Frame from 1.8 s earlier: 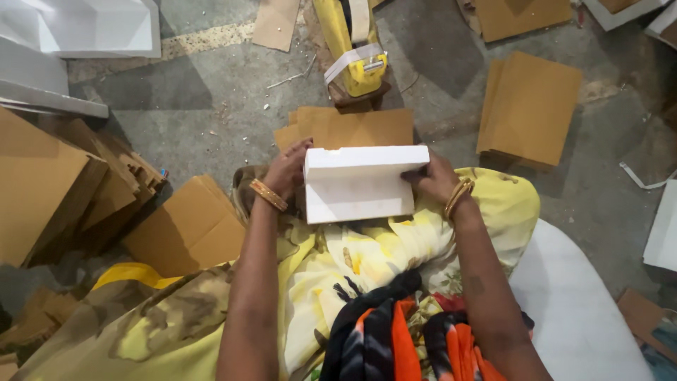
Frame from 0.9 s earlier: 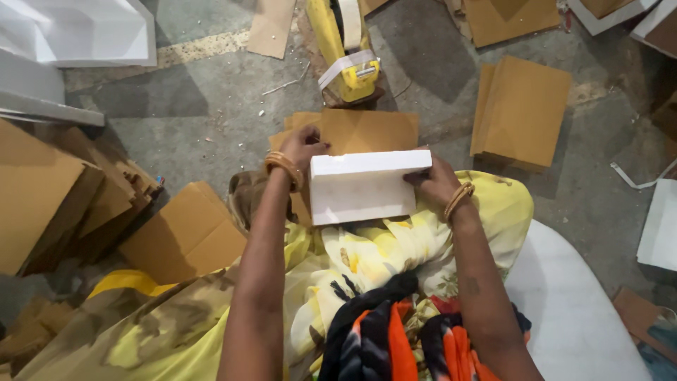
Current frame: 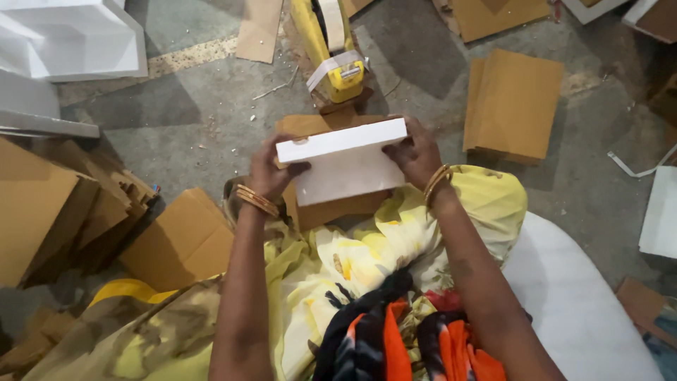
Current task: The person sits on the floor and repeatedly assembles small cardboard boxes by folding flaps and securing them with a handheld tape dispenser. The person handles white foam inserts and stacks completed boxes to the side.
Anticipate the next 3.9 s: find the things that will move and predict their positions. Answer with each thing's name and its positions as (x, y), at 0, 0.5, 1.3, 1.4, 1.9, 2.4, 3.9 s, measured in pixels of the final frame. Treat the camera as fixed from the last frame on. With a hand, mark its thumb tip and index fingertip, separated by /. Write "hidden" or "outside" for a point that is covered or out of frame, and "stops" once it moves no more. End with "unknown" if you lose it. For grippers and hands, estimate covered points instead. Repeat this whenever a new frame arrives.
white L-shaped foam piece: (345, 159) (340, 156) (347, 153) (348, 153) (348, 157) (349, 154) (349, 141)
stack of brown cardboard sheets: (514, 106) (514, 106) (522, 99) (525, 96) (431, 87) (437, 87) (437, 87)
creased brown cardboard sheet: (520, 104) (520, 104) (529, 96) (532, 93) (434, 82) (441, 77) (346, 170)
left hand: (310, 166)/(295, 137) (303, 161)/(290, 135) (359, 150)/(342, 123) (360, 151)/(343, 124) (358, 154)/(343, 126) (358, 152)/(341, 127) (354, 156)/(337, 127)
right hand: (384, 148)/(391, 120) (377, 147)/(393, 118) (527, 107)/(545, 99) (528, 101)/(536, 93) (441, 96)/(461, 47) (422, 113)/(432, 77) (346, 199)/(342, 173)

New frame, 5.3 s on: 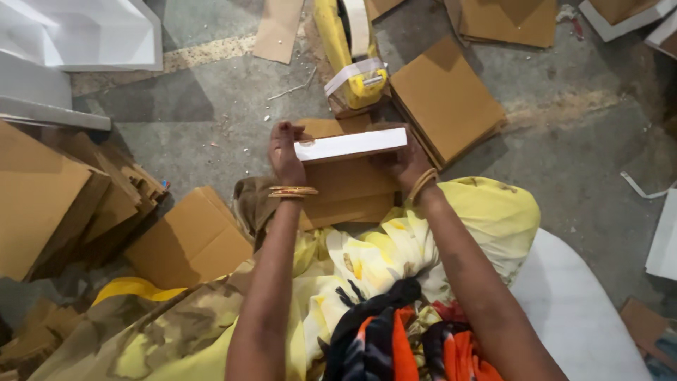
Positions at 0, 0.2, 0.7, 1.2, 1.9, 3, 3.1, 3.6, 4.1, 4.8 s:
white L-shaped foam piece: (350, 149) (348, 147) (336, 146) (336, 146) (338, 142) (338, 148) (340, 148) (347, 152) (349, 148) (386, 154)
yellow tape dispenser: (350, 55) (350, 55) (350, 55) (350, 55) (350, 55) (350, 55) (350, 55) (350, 55) (350, 55) (350, 41)
creased brown cardboard sheet: (351, 177) (346, 176) (345, 177) (350, 179) (349, 179) (352, 179) (351, 179) (352, 181) (355, 178) (378, 183)
left hand: (283, 123)/(298, 125) (321, 133)/(307, 130) (348, 150)/(333, 127) (350, 153)/(334, 127) (345, 149)/(335, 123) (335, 149)/(337, 127) (338, 149)/(339, 127) (344, 154)/(348, 135) (344, 155)/(347, 136) (326, 157)/(334, 136)
right hand: (372, 160)/(379, 131) (370, 157)/(374, 132) (381, 153)/(376, 130) (370, 76)/(374, 81) (378, 152)/(377, 145) (367, 114)/(378, 61) (369, 118)/(381, 68) (381, 140)/(380, 118) (381, 159)/(381, 142) (412, 116)/(405, 103)

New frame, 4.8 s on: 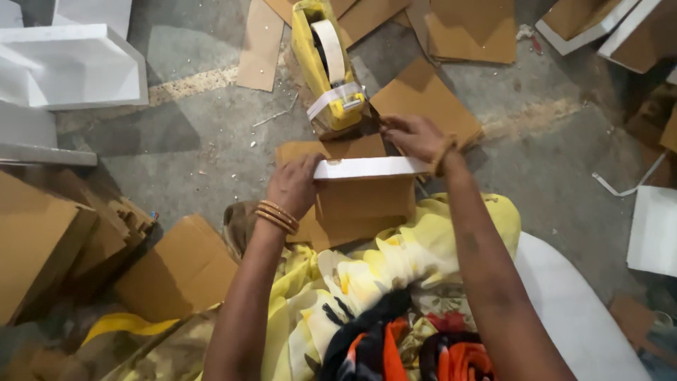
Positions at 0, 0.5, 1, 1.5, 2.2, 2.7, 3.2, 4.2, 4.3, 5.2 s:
white L-shaped foam piece: (370, 170) (365, 170) (364, 165) (372, 163) (377, 160) (379, 160) (379, 171) (382, 178) (382, 179) (379, 139)
creased brown cardboard sheet: (365, 199) (361, 196) (362, 194) (366, 193) (375, 191) (373, 193) (370, 199) (374, 208) (374, 209) (379, 172)
left hand: (313, 178)/(320, 158) (317, 180)/(319, 158) (313, 179)/(316, 160) (313, 170)/(322, 151) (334, 178)/(328, 148) (326, 186)/(322, 148) (336, 188)/(331, 160) (345, 200)/(346, 168) (345, 200)/(346, 169) (348, 187)/(325, 147)
right hand: (392, 133)/(384, 122) (367, 131)/(361, 117) (355, 94)/(359, 98) (350, 156)/(349, 157) (345, 188)/(342, 179) (340, 141)/(350, 101) (338, 153)/(350, 99) (338, 157)/(342, 118) (336, 157)/(343, 117) (392, 174)/(404, 159)

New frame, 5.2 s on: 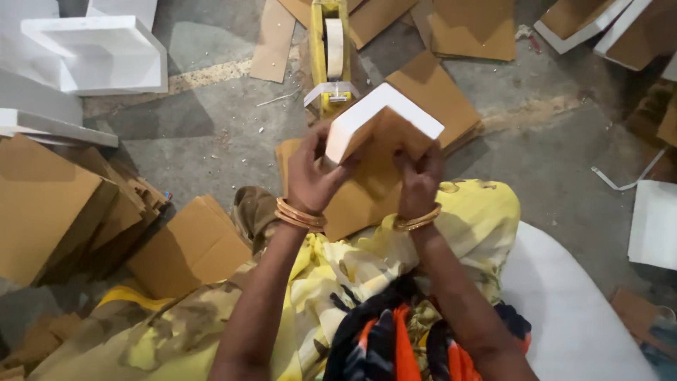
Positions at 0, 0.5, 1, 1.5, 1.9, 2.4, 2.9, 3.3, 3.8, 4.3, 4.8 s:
white L-shaped foam piece: (383, 119) (313, 152) (316, 153) (317, 144) (316, 143) (316, 143) (318, 146) (317, 148) (331, 173) (359, 166) (369, 158)
creased brown cardboard sheet: (381, 150) (326, 178) (328, 177) (330, 173) (329, 172) (329, 172) (332, 174) (331, 177) (333, 200) (354, 196) (365, 185)
left hand: (351, 163)/(331, 123) (336, 153)/(328, 140) (332, 148)/(332, 134) (333, 150)/(331, 129) (333, 147)/(332, 128) (333, 154)/(331, 129) (331, 150)/(333, 132) (331, 148)/(336, 131) (346, 168)/(350, 156) (332, 167)/(340, 150) (314, 169)/(323, 150)
right hand: (394, 155)/(406, 140) (391, 152)/(407, 133) (347, 83)/(345, 84) (357, 153)/(356, 150) (356, 153)/(358, 153) (361, 156)/(363, 155) (373, 130)/(374, 99) (351, 119)/(349, 77) (370, 156)/(378, 123) (397, 176)/(383, 151) (377, 93)/(372, 86)

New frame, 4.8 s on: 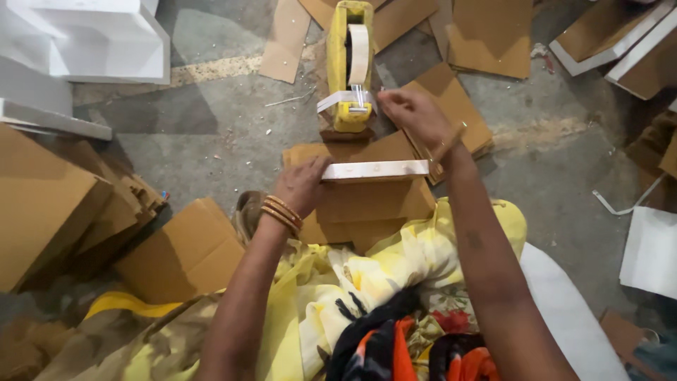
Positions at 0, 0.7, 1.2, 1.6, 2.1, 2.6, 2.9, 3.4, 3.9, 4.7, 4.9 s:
white L-shaped foam piece: (376, 173) (391, 157) (390, 158) (391, 161) (393, 157) (395, 182) (392, 179) (391, 182) (393, 182) outside outside
creased brown cardboard sheet: (370, 200) (384, 186) (385, 188) (386, 190) (386, 188) (385, 207) (385, 208) (384, 209) (385, 210) (81, 170) outside
left hand: (319, 181)/(328, 162) (345, 161)/(347, 144) (358, 176)/(349, 146) (347, 175)/(347, 149) (335, 178)/(343, 148) (343, 192)/(350, 170) (340, 197)/(342, 173) (359, 197)/(360, 169) (337, 199)/(344, 174) (346, 182)/(334, 162) (348, 180)/(334, 146)
right hand: (388, 107)/(382, 98) (355, 181)/(351, 175) (357, 187)/(351, 182) (355, 190)/(349, 178) (359, 131)/(371, 89) (356, 156)/(364, 121) (351, 159)/(349, 144) (355, 164)/(350, 150) (344, 163)/(347, 149) (27, 253)/outside (64, 111)/(31, 41)

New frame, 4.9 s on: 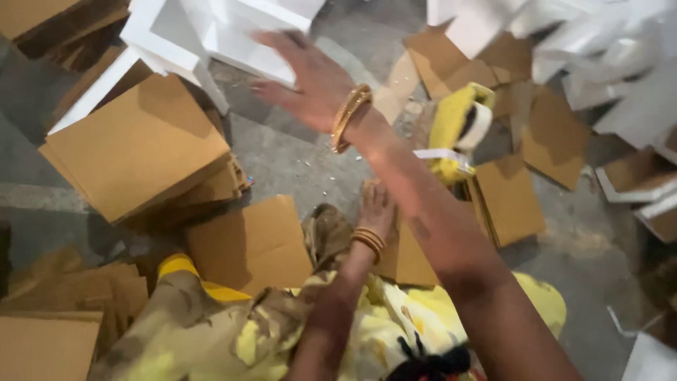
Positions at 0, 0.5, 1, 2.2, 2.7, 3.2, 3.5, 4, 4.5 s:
white L-shaped foam piece: (252, 32) (245, 28) (348, 108) (425, 300) (432, 266) (429, 268) (425, 252) (403, 240) (406, 226)
brown cardboard sheet: (423, 246) (423, 246) (423, 246) (432, 235) (429, 224) (439, 239) hidden hidden hidden
left hand: (393, 224)/(392, 190) (408, 215)/(395, 185) (391, 219)/(387, 185) (401, 223)/(407, 202) (413, 222)/(409, 201) (432, 276)/(431, 243) (402, 240)/(411, 230) (424, 238)/(438, 211) (412, 223)/(411, 202)
right hand: (251, 88)/(255, 28) (279, 51)/outside (401, 153)/(406, 141) (470, 324)/(469, 302) (489, 278)/(482, 253) (476, 267)/(482, 237) (458, 247)/(485, 221) (434, 242)/(444, 222) (458, 236)/(458, 215)

